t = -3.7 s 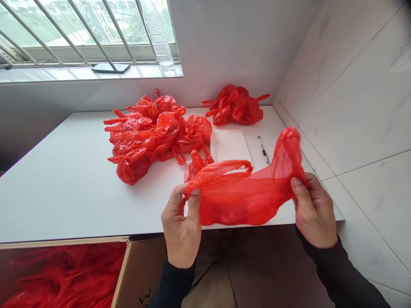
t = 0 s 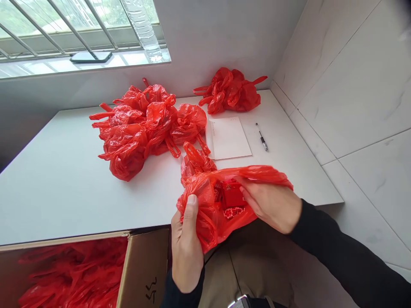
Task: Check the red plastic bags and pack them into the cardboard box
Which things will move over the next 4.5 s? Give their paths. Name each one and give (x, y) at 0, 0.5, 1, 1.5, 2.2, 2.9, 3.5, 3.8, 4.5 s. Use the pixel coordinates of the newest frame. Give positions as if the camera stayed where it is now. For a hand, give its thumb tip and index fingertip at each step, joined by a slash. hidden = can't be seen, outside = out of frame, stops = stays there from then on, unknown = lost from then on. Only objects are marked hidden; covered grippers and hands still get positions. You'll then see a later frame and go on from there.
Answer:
red plastic bag with packets: (228, 201) (230, 202) (228, 202) (237, 176) stops
red plastic bag with shiny sweets: (196, 165) (196, 165) (196, 165) (167, 157) (173, 142) (167, 122) (165, 121) (212, 112) (212, 112)
large pile of red plastic bags: (148, 128) (148, 128) (148, 128) (139, 122) (151, 112) (156, 103) (151, 103) (158, 99) (177, 96)
small pile of red plastic bags: (230, 92) (230, 92) (230, 92) (230, 92) (236, 95) (263, 92) stops
white notepad: (229, 138) (229, 138) (229, 138) (229, 138) (229, 138) (218, 149) (201, 152) stops
left hand: (192, 198)/(197, 192) (203, 218)/(193, 191) (165, 179)/(137, 158) (147, 158)/(113, 140) (155, 132)/(133, 116) (175, 112)/(149, 107) (116, 113)/(105, 114) unknown
right hand: (245, 187)/(236, 182) (261, 172)/(254, 170) (239, 183)/(231, 163) (215, 123)/(217, 107) (230, 100)/(231, 88) (216, 155)/(215, 138) (189, 130)/(177, 115) (209, 113)/(203, 105) (240, 129)/(238, 119)

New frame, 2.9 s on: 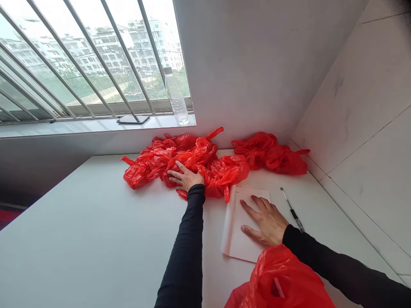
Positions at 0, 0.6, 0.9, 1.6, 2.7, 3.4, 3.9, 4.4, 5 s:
red plastic bag with packets: (283, 282) (283, 282) (283, 282) (283, 282) (283, 282) (283, 282) (270, 304) outside outside
red plastic bag with shiny sweets: (191, 184) (190, 180) (238, 174) stops
large pile of red plastic bags: (183, 161) (179, 160) (185, 155) (205, 158) stops
white notepad: (247, 224) (226, 231) stops
left hand: (199, 169)/(176, 163) (146, 167)/(136, 166) unknown
right hand: (243, 227)/(241, 202) (211, 189)/(201, 172) (232, 169)/(227, 160) (274, 199)/(269, 184) (302, 262)/(283, 215) outside outside unknown

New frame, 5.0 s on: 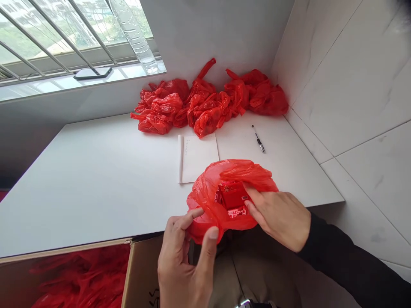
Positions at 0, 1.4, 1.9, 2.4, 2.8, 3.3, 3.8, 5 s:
red plastic bag with packets: (230, 198) hidden hidden (243, 268) (214, 257) (227, 267) (233, 239) (224, 200)

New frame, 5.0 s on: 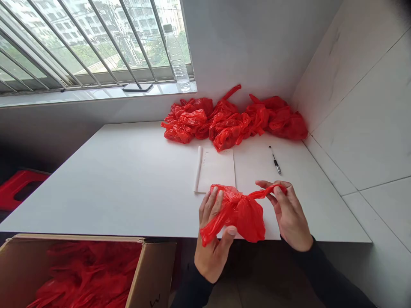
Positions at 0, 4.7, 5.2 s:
right hand: (276, 189)/(271, 191) (225, 221)/(221, 227) unknown

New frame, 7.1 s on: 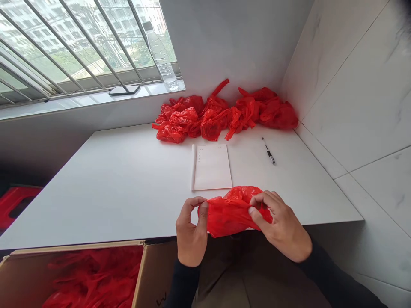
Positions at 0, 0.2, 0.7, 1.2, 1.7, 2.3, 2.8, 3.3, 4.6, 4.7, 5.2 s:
red plastic bag with shiny sweets: (232, 211) (231, 210) (236, 206) (238, 206) (237, 211) (231, 211) (226, 216) (224, 220) (227, 214) stops
left hand: (205, 204)/(207, 204) (212, 206)/(207, 193) (202, 208)/(200, 191) (191, 227)/(193, 230) (178, 214)/(188, 219) (208, 215)/(185, 195) (205, 211)/(206, 222) (206, 223)/(204, 237) (215, 214)/(209, 190) (209, 214)/(191, 189) (171, 219)/(172, 206)
right hand: (252, 208)/(252, 211) (259, 204)/(258, 205) (276, 196)/(279, 194) (294, 222)/(307, 219) (257, 212)/(241, 207) (240, 228)/(235, 220) (231, 215)/(222, 214) (229, 210)/(226, 204) (247, 203)/(240, 198) (247, 201)/(241, 194) unknown

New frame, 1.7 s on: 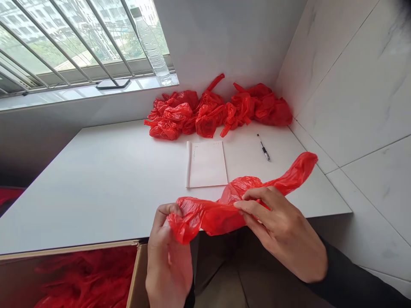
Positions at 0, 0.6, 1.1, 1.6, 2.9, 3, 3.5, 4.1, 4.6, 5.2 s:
red plastic bag with shiny sweets: (231, 208) (225, 209) (220, 213) (219, 217) (224, 210) (225, 211) (227, 208) (266, 282) (226, 240) (205, 244)
left hand: (170, 213)/(181, 217) (202, 212)/(178, 193) (199, 208)/(201, 220) (201, 220)/(198, 235) (209, 211)/(203, 187) (204, 212)/(185, 186) (163, 218)/(165, 204) (254, 227)/(235, 153) (168, 179)/(192, 198) (217, 176)/(212, 215)
right hand: (252, 208)/(236, 203) (235, 224)/(230, 217) (226, 212)/(217, 211) (224, 206)/(221, 201) (242, 199)/(235, 195) (243, 197)/(236, 190) unknown

